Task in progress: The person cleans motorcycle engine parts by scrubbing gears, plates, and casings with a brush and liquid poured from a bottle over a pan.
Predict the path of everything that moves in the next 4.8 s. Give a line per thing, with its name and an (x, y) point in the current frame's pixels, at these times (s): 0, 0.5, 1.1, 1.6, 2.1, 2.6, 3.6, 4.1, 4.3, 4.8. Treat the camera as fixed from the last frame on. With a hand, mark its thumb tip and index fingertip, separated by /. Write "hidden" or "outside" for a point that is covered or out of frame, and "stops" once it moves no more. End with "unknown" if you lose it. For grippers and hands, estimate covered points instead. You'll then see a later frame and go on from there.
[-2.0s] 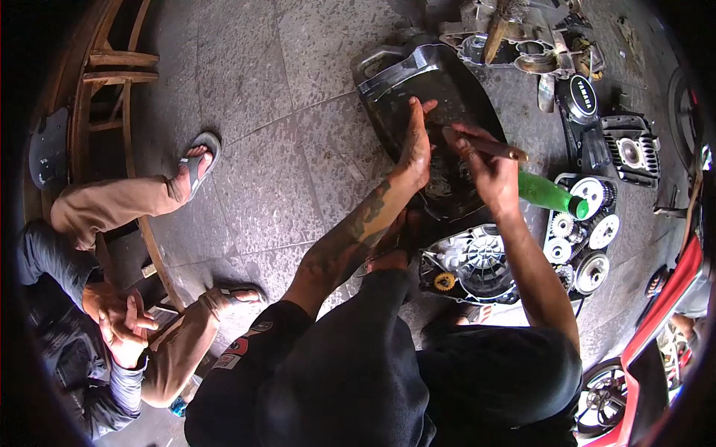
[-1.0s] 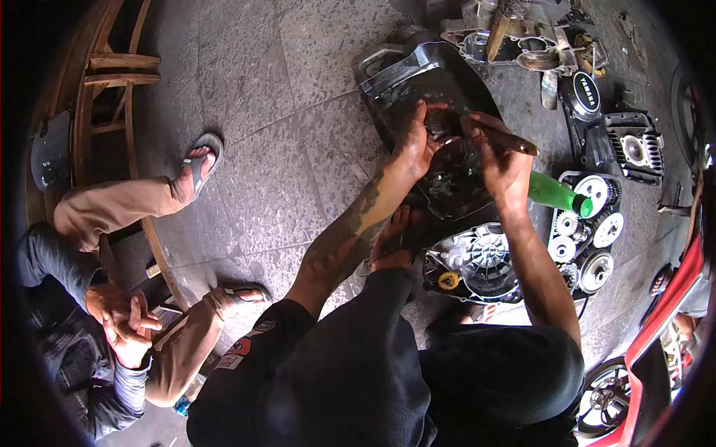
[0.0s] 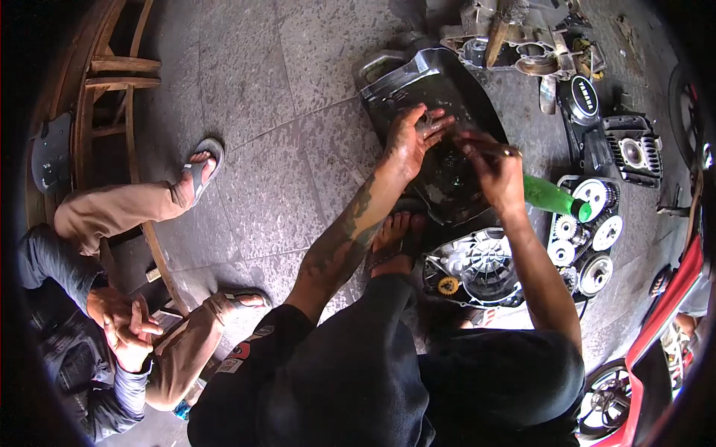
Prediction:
wooden-handled paintbrush: (483, 146) (481, 155) (480, 163) (443, 207) stops
small metal gear: (428, 125) (437, 133) (437, 131) (427, 134) (443, 129) (444, 125) (449, 136) stops
green plastic bottle: (552, 198) (552, 198) (552, 198) (552, 198) (552, 198) (531, 193) stops
left hand: (420, 100)/(431, 107) (424, 104)/(445, 116) (428, 109)/(437, 113) (433, 116)/(433, 110) (444, 99)/(451, 125) (439, 110)/(454, 106) (444, 112)/(466, 123) (440, 112)/(460, 128) (437, 110)/(462, 140) (460, 141)/(454, 116)
right hand: (471, 148)/(466, 136) (464, 146)/(458, 128) (466, 159)/(463, 142) (511, 218)/(500, 195) (528, 216)/(557, 193) (544, 232)/(559, 181) (553, 229)/(563, 187) stops

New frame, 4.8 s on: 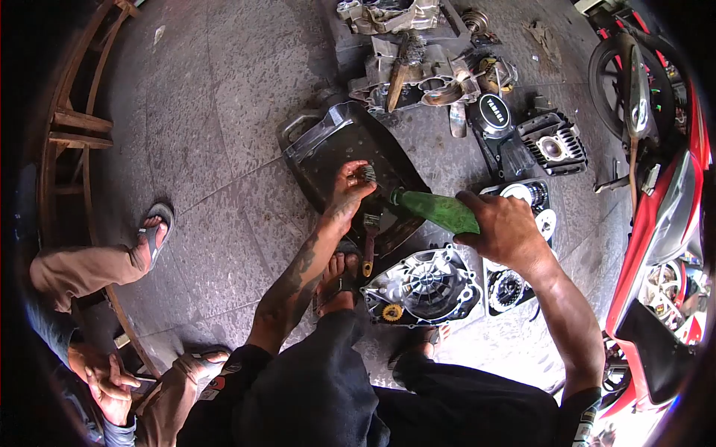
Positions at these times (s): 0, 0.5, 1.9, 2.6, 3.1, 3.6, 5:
small metal gear: (365, 174) (368, 183) (365, 190) (364, 173) (367, 176) (358, 177) (537, 240)
green plastic bottle: (441, 212) (440, 218) (441, 220) (475, 207) (476, 198) (472, 205) (469, 201)
left hand: (374, 181)/(367, 161) (362, 161)/(373, 194) (364, 176)/(377, 174) (379, 174)/(370, 171) (382, 185)/(377, 165) (373, 189)/(364, 172) (538, 255)/(552, 241)
right hand: (466, 241)/(467, 203) (463, 246)/(464, 208) (459, 249)/(463, 213) (464, 232)/(484, 201) (458, 218)/(483, 194) (455, 217)/(478, 194) (511, 370)/(519, 361)

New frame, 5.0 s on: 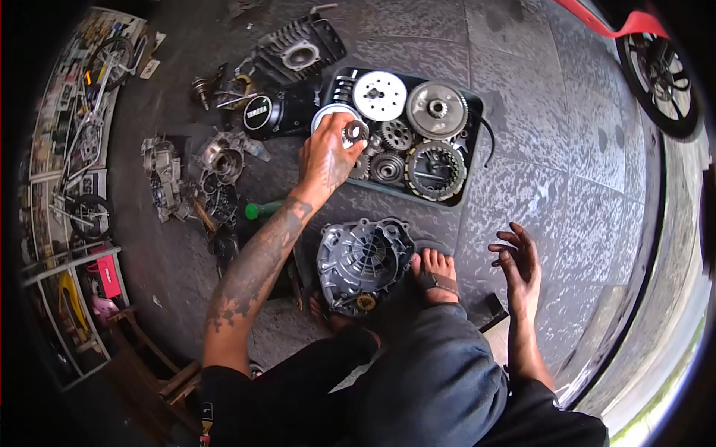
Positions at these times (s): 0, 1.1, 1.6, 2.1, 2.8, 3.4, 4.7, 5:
small metal gear: (356, 132) hidden (396, 183) stops
left hand: (363, 144)/(350, 120) (389, 185)/(394, 164) (286, 291)/(284, 275) (338, 314)/(334, 301) (361, 313)/(354, 295) (361, 312)/(356, 293) (343, 310)/(342, 303) (332, 313)/(328, 306)
right hand: (505, 252)/(514, 226) (496, 250)/(501, 228) (427, 235)/(425, 220) (378, 253)/(372, 244) (386, 254)/(383, 244) (398, 246)/(394, 236) (416, 242)/(422, 237) (414, 226)/(413, 226)

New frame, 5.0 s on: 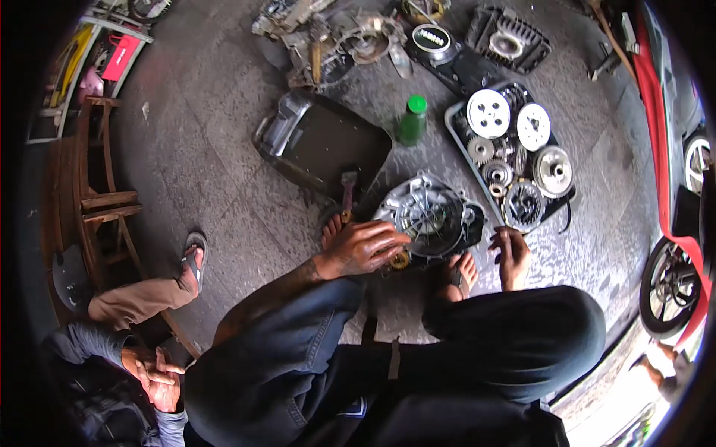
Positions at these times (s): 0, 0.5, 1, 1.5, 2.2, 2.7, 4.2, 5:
left hand: (400, 250)/(407, 241) (374, 208)/(378, 195) (351, 167)/(361, 157) (351, 158)/(364, 161) (403, 159)/(402, 167) (289, 118)/(291, 114) (269, 141)/(297, 131) (254, 136)/(273, 130)
right hand: (504, 232)/(498, 231) (491, 198)/(488, 192) (541, 233)/(531, 225) (529, 238)/(518, 234) (429, 190)/(427, 189) (319, 161)/(316, 135) (284, 152)/(298, 130) (298, 154)/(299, 129)

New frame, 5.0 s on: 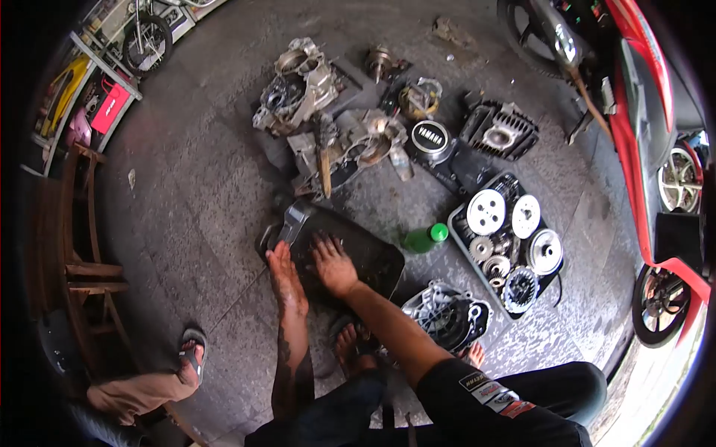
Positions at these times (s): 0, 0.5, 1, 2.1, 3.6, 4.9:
left hand: (267, 254)/(282, 242) (271, 253)/(284, 240) (309, 259)/(307, 255) (312, 263)/(310, 254) (313, 256)/(314, 246) (321, 234)/(322, 224)
right hand: (308, 266)/(306, 239) (332, 266)/(328, 254) (341, 270)/(341, 264) (343, 275)/(342, 262) (351, 265)/(349, 260) (352, 254)/(347, 231)

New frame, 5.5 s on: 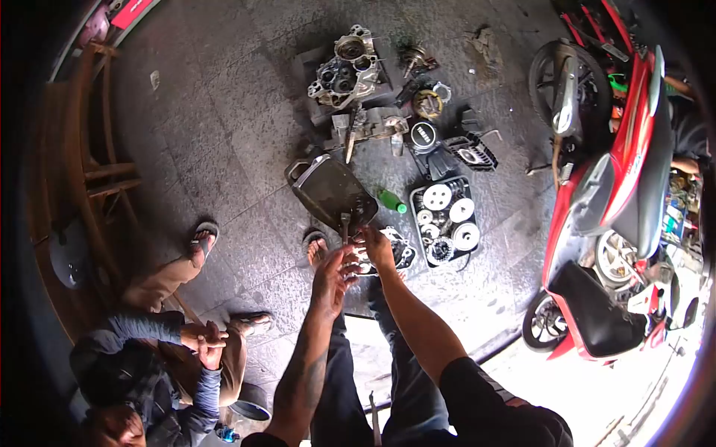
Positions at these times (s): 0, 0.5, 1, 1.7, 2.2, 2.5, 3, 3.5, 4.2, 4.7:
left hand: (338, 253)/(351, 249) (297, 275)/(311, 272) (254, 259)/(268, 254) (132, 177)/(144, 166) (156, 130)/(163, 139) (138, 84)/(141, 92) outside/(195, 6) outside outside outside
right hand: (367, 227)/(361, 230) (362, 243)/(362, 231) (357, 230)/(359, 221) (341, 219)/(350, 224) (272, 165)/(276, 180) (255, 130)/(259, 145) (248, 58)/(245, 68) (251, 52)/(245, 61) outside outside

